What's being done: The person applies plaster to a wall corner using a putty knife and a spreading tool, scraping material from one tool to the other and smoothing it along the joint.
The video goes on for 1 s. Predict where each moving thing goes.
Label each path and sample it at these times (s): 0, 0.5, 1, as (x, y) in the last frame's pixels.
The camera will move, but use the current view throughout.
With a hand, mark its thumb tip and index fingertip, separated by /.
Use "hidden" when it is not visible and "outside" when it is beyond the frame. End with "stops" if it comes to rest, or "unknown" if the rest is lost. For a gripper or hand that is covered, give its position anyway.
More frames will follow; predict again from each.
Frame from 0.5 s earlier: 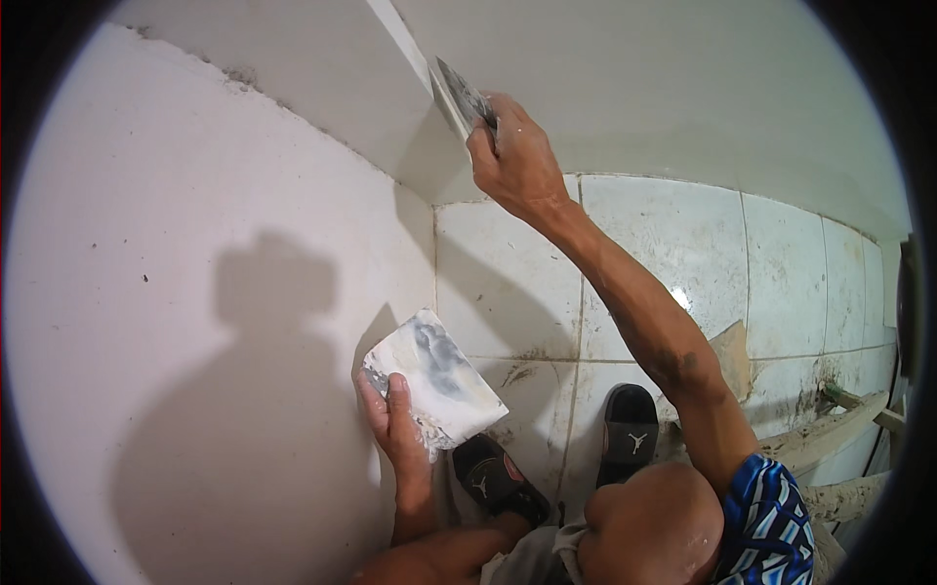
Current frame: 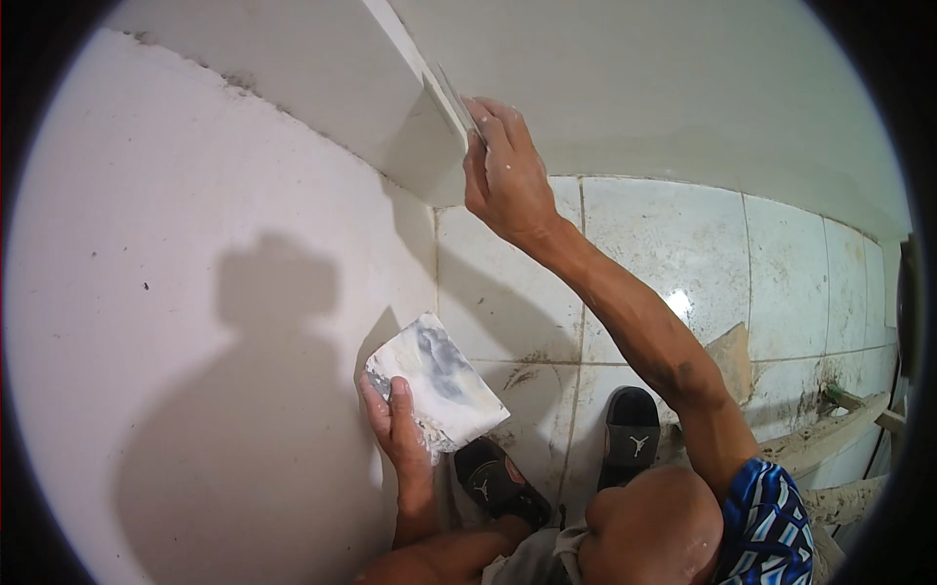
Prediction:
metal putty knife: (461, 105) (460, 120) (468, 163)
right hand: (470, 153)/(460, 109) (472, 165)/(471, 114) (473, 174)/(453, 129)

